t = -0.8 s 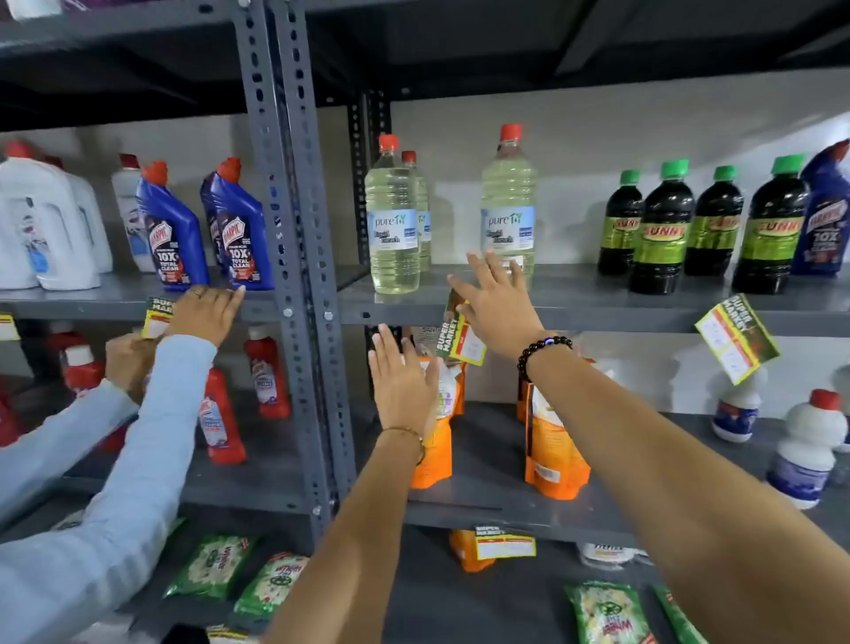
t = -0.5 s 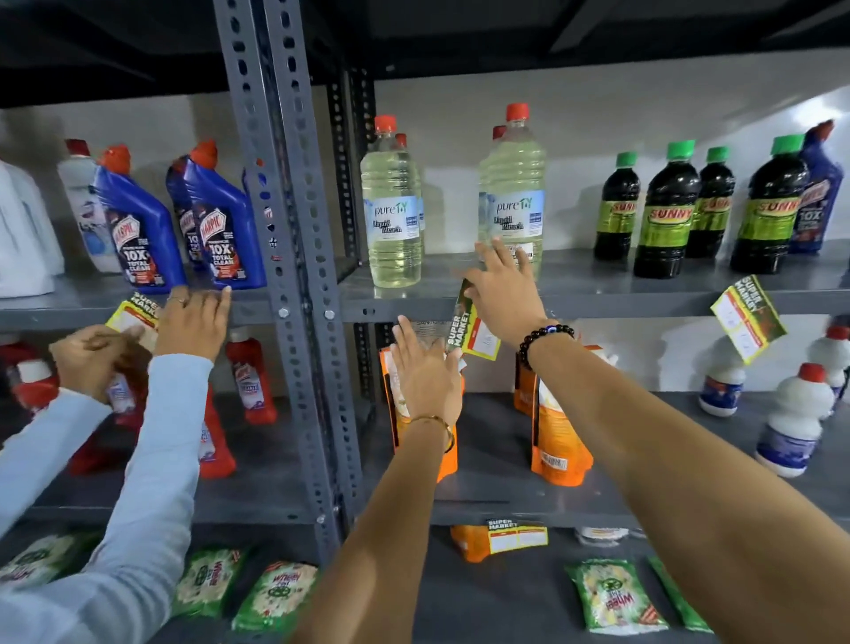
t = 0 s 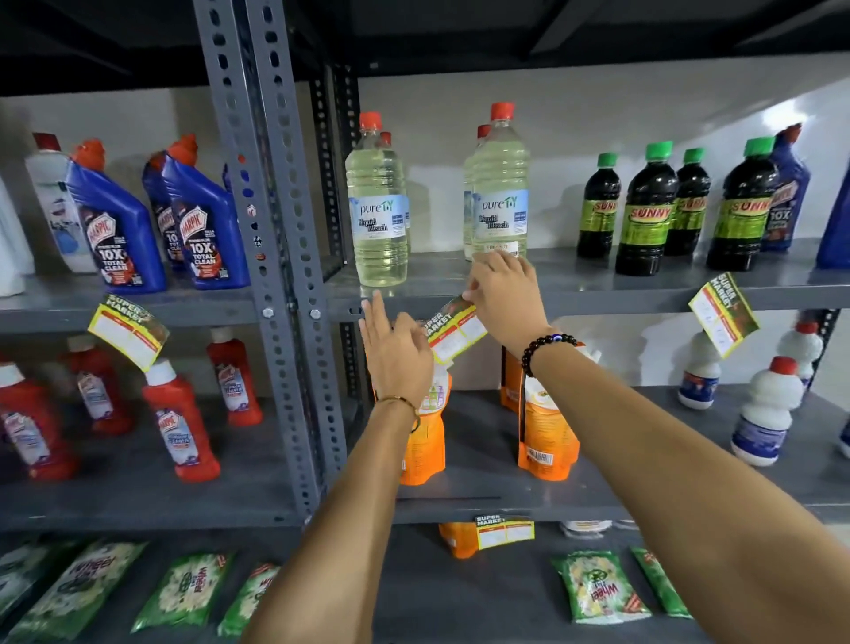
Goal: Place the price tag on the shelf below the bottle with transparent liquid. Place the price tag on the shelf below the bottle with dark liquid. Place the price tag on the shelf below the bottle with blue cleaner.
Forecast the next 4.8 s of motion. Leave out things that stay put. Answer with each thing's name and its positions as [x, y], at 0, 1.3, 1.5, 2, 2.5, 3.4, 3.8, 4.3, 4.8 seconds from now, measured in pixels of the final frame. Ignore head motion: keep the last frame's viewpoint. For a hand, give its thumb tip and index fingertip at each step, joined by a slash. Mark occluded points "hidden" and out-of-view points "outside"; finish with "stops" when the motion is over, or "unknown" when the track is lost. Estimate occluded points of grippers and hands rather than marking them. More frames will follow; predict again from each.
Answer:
yellow supermarket price tag: [454, 332] [440, 326] [440, 325] [432, 322] stops
yellow supermarket price tag: [722, 313] [722, 313] [722, 313] [722, 313] [719, 320] [740, 331] [747, 315] [750, 315] [766, 315]
left hand: [410, 329]/[415, 337] [433, 294]/[394, 281] [431, 293]/[397, 277] [593, 306]/[574, 278] [732, 281]/[726, 263] [708, 308]/[720, 314] [714, 287]/[717, 287] [734, 283]/[707, 270] [743, 289]/[709, 266]
right hand: [473, 287]/[473, 281] [449, 290]/[481, 280] [449, 290]/[479, 276] [675, 297]/[678, 275] [767, 326]/[761, 323] [791, 308]/[793, 316] [786, 285]/[792, 290] [759, 289]/[793, 272] [796, 292]/[808, 263]

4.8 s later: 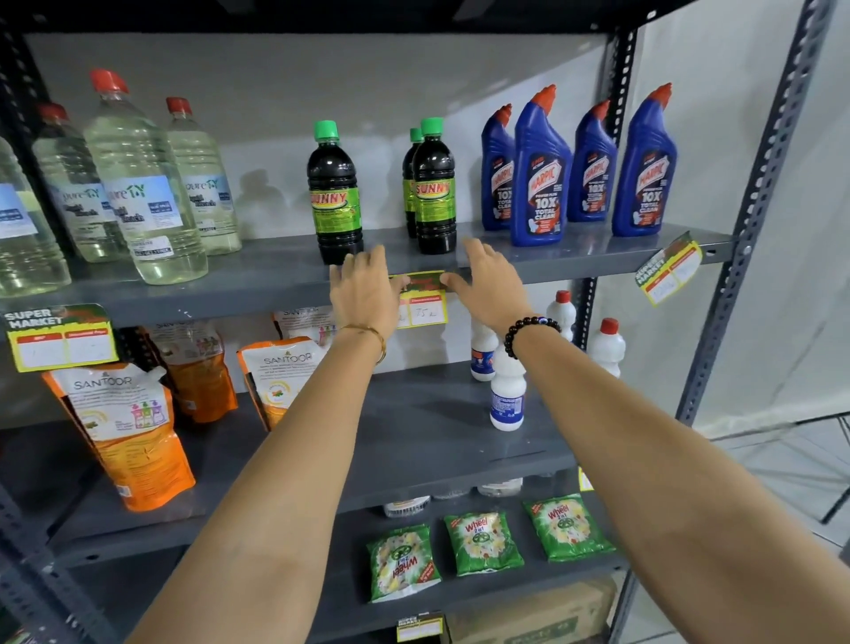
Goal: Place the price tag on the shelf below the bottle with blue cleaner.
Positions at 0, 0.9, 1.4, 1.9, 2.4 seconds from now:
yellow supermarket price tag: [668, 267] [672, 273] [674, 277] [636, 278] [633, 275]
left hand: [404, 275]/[377, 253] [650, 276]/[628, 272] [643, 261]/[633, 263] [611, 254]/[600, 258] [614, 251]/[590, 239]
right hand: [444, 275]/[463, 244] [699, 247]/[692, 221] [709, 249]/[704, 253] [667, 259]/[663, 261] [658, 246]/[675, 241]

